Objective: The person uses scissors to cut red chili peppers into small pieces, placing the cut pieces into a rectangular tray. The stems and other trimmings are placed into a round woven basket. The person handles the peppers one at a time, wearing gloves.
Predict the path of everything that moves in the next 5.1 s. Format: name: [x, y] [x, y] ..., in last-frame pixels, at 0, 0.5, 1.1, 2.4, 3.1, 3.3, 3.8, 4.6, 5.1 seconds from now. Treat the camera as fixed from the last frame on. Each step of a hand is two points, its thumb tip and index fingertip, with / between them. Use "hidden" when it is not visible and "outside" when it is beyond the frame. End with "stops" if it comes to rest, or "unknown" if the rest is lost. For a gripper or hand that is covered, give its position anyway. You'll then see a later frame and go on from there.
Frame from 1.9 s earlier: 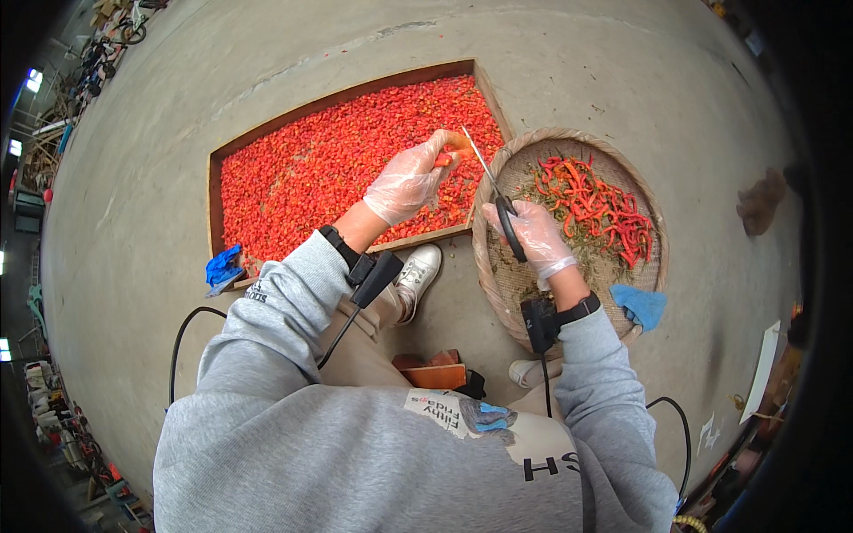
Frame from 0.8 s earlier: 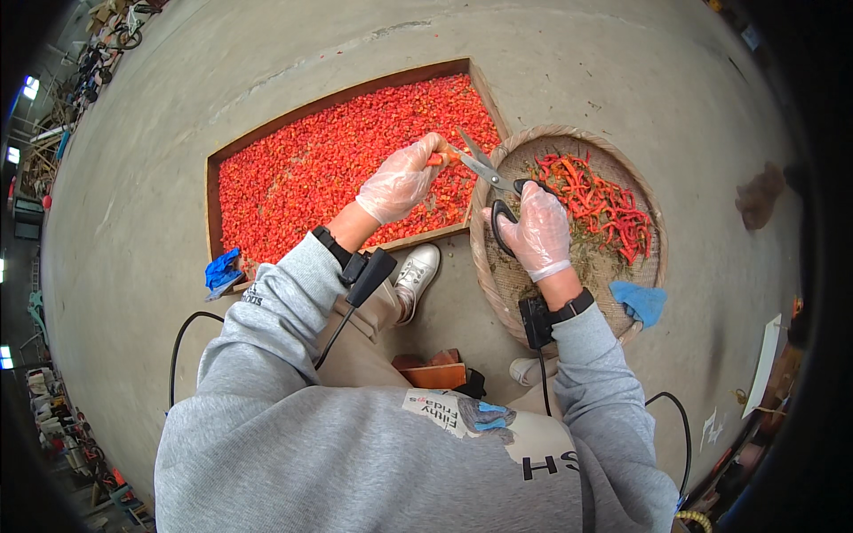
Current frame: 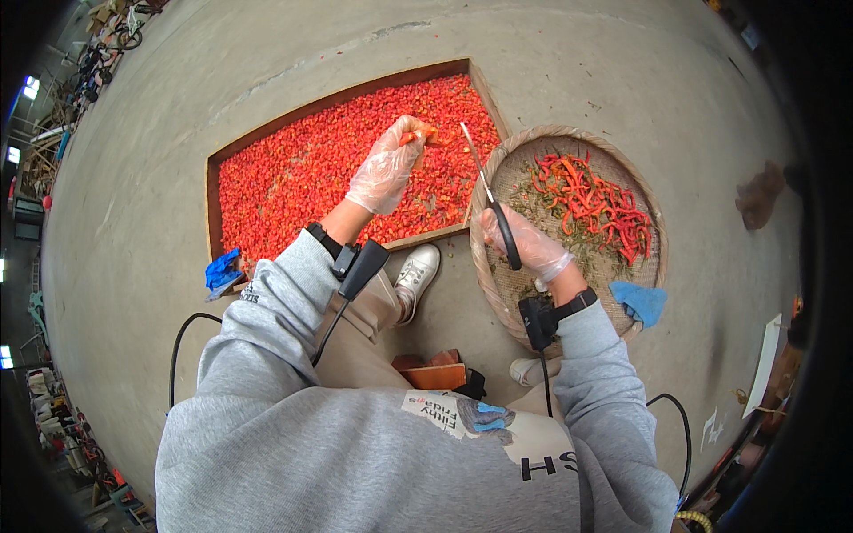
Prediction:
left hand: [429, 139]/[433, 140] [442, 147]/[447, 150] [443, 143]/[452, 148] [433, 141]/[432, 148] [430, 138]/[433, 145] [432, 138]/[435, 145] stops

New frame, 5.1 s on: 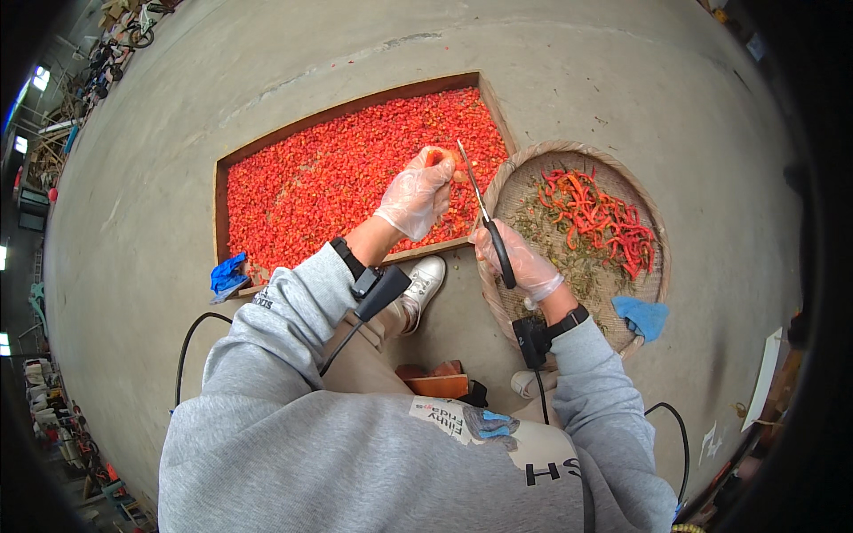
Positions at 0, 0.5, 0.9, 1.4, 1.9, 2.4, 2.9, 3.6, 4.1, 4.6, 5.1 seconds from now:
black-handled scissors: [485, 216] [485, 220] [484, 214] [489, 215] [488, 212] [490, 209] [488, 199] [495, 199] [492, 202] [493, 199] [489, 207]
handful of red chili peppers: [440, 157] [433, 152] [442, 159] [428, 148] [431, 142] [431, 144] [456, 154] [446, 152] [456, 156] [451, 153] [444, 149]
left hand: [452, 159]/[449, 163] [445, 150]/[444, 160] [458, 158]/[456, 172] [420, 141]/[438, 148] [443, 149]/[448, 132] [445, 147]/[442, 148] [475, 159]/[470, 156] [461, 148]/[456, 151] [471, 157]/[465, 160] [464, 149]/[460, 154] [458, 151]/[456, 157]
right hand: [479, 236]/[473, 240] [477, 243]/[476, 244] [477, 238]/[476, 242] [482, 235]/[481, 241] [480, 238]/[474, 233] [476, 232]/[470, 228] [477, 230]/[480, 222] [485, 216]/[477, 220] [480, 224]/[476, 225] [485, 225]/[476, 223] [488, 222]/[471, 230]

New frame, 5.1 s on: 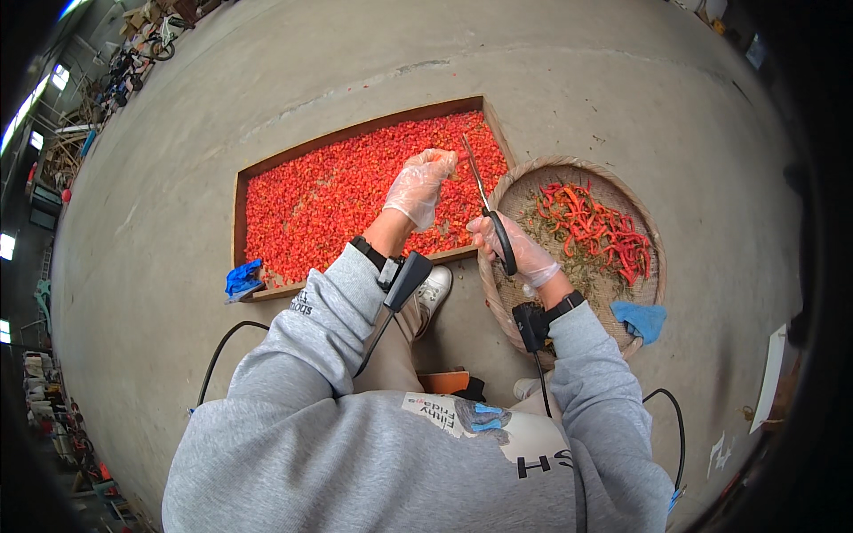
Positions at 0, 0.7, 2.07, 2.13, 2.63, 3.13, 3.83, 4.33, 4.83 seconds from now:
handful of red chili peppers: [446, 157] [446, 155] [462, 159] [462, 159] [461, 159] [458, 155] [459, 157] [459, 159] [466, 166]
right hand: [485, 220]/[471, 230] [479, 237]/[475, 234] [488, 221]/[479, 224] [492, 212]/[480, 227] [480, 229]/[475, 227] [483, 226]/[473, 230] [485, 226]/[472, 234] [493, 215]/[479, 233] [492, 213]/[481, 235]

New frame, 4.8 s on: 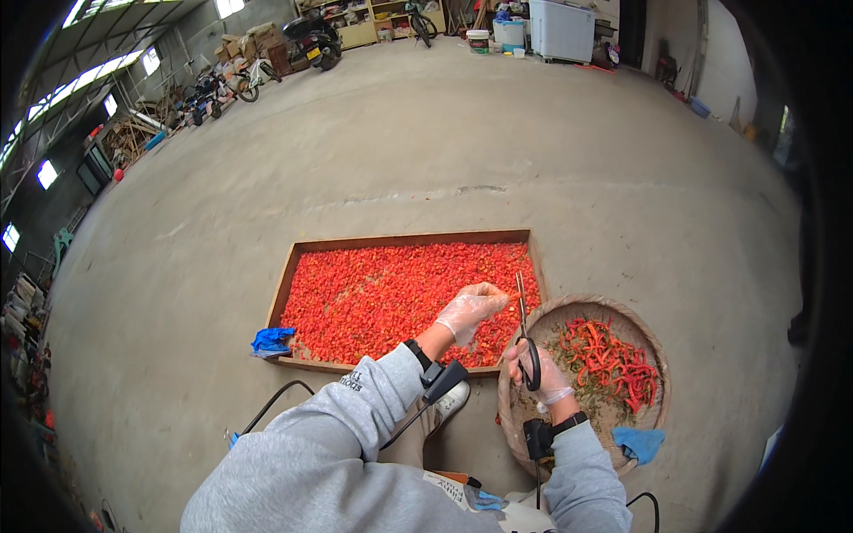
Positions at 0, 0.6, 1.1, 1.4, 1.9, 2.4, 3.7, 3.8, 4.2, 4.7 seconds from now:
black-handled scissors: [524, 333] [523, 336] [519, 340] [521, 336] [520, 338] [519, 340] [521, 348] [535, 350] [635, 381] [683, 416]
left hand: [508, 298]/[503, 301] [509, 299]/[505, 301] [508, 298]/[501, 300] [507, 296]/[501, 297] [512, 303]/[504, 304] [509, 301]/[502, 303] [477, 281]/[469, 260] [485, 282]/[478, 262] [551, 312]/[555, 301] [563, 381]/[562, 380]
right hand: [522, 340]/[507, 357] [518, 345]/[508, 353] [511, 352]/[505, 354] [513, 350]/[508, 356] [514, 353]/[507, 356] [511, 355]/[507, 358] [510, 361]/[505, 360] [524, 368]/[522, 365] [622, 395]/[613, 394] [673, 418]/[665, 419]

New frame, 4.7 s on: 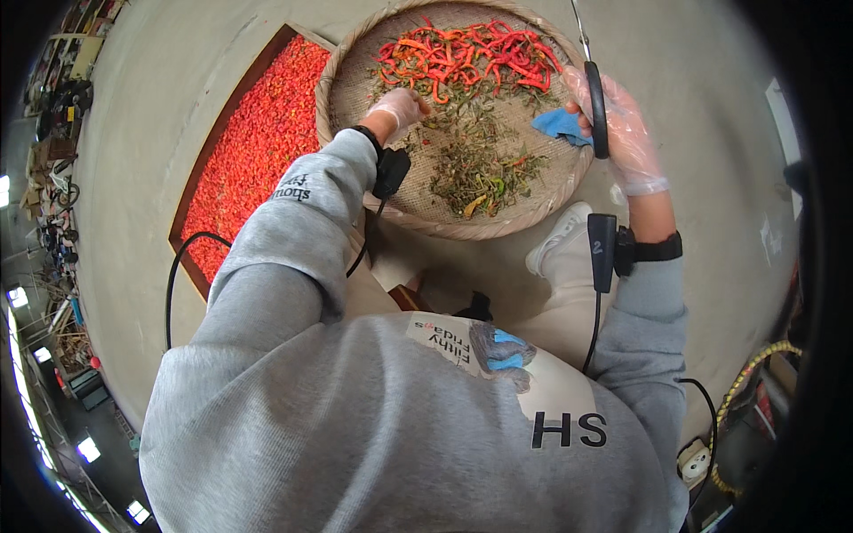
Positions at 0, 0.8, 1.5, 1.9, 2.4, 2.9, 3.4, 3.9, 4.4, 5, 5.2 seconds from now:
black-handled scissors: [589, 64] [572, 74] [563, 73] [571, 82] [559, 62] [501, 60] [510, 52] [477, 115] stops
handful of orange-red chili peppers: hidden hidden hidden [438, 95] [458, 84] [446, 88] [467, 89] [417, 54] [432, 63] stops
left hand: [423, 114]/[425, 113] [430, 161]/[439, 152] [476, 180]/[485, 167] [440, 106]/[436, 98] [441, 72]/[443, 65] [417, 83]/[426, 65] [471, 99]/[466, 90] [417, 54]/[414, 58] [438, 74]/[441, 74] stops
right hand: [569, 73]/[562, 80] [552, 89]/[561, 105] [549, 92]/[554, 103] [555, 105]/[557, 106] [533, 83]/[535, 90] [478, 99]/[481, 86] [491, 77]/[502, 70] [483, 133]/[473, 139] [483, 126]/[474, 134] [467, 147]/[485, 142] [477, 136]/[480, 146]

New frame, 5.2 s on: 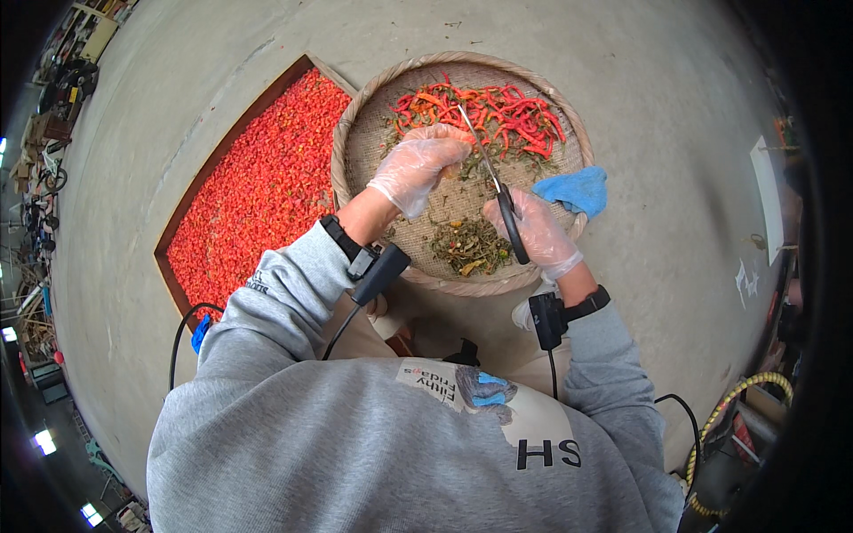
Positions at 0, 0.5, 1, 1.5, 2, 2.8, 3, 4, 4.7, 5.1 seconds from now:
black-handled scissors: [497, 187] [545, 157] [577, 150] [575, 150] [580, 143] [548, 138] [544, 156] [566, 153] [573, 139] [563, 133]
handful of orange-red chili peppers: [462, 139] [435, 146] [446, 134] [446, 138] [450, 131] [494, 162] [490, 171] [412, 108] [471, 124] [504, 155]
curved green-orange chili pepper: hidden hidden hidden hidden hidden hidden hidden [418, 108] [480, 141] [530, 161]
left hand: [467, 148]/[469, 147] [443, 156]/[443, 150] [452, 143]/[444, 137] [449, 145]/[443, 140] [456, 126]/[456, 133] [489, 168]/[506, 151] [493, 190]/[509, 163] [420, 119]/[417, 118] [491, 117]/[489, 123] [513, 137]/[514, 143]
right hand: [494, 206]/[493, 213] [546, 174]/[516, 185] [575, 165]/[544, 173] [573, 163]/[542, 171] [570, 159]/[548, 160] [520, 167]/[524, 156] [521, 182]/[515, 187] [550, 174]/[543, 179] [550, 157]/[545, 156] [526, 158]/[537, 155]

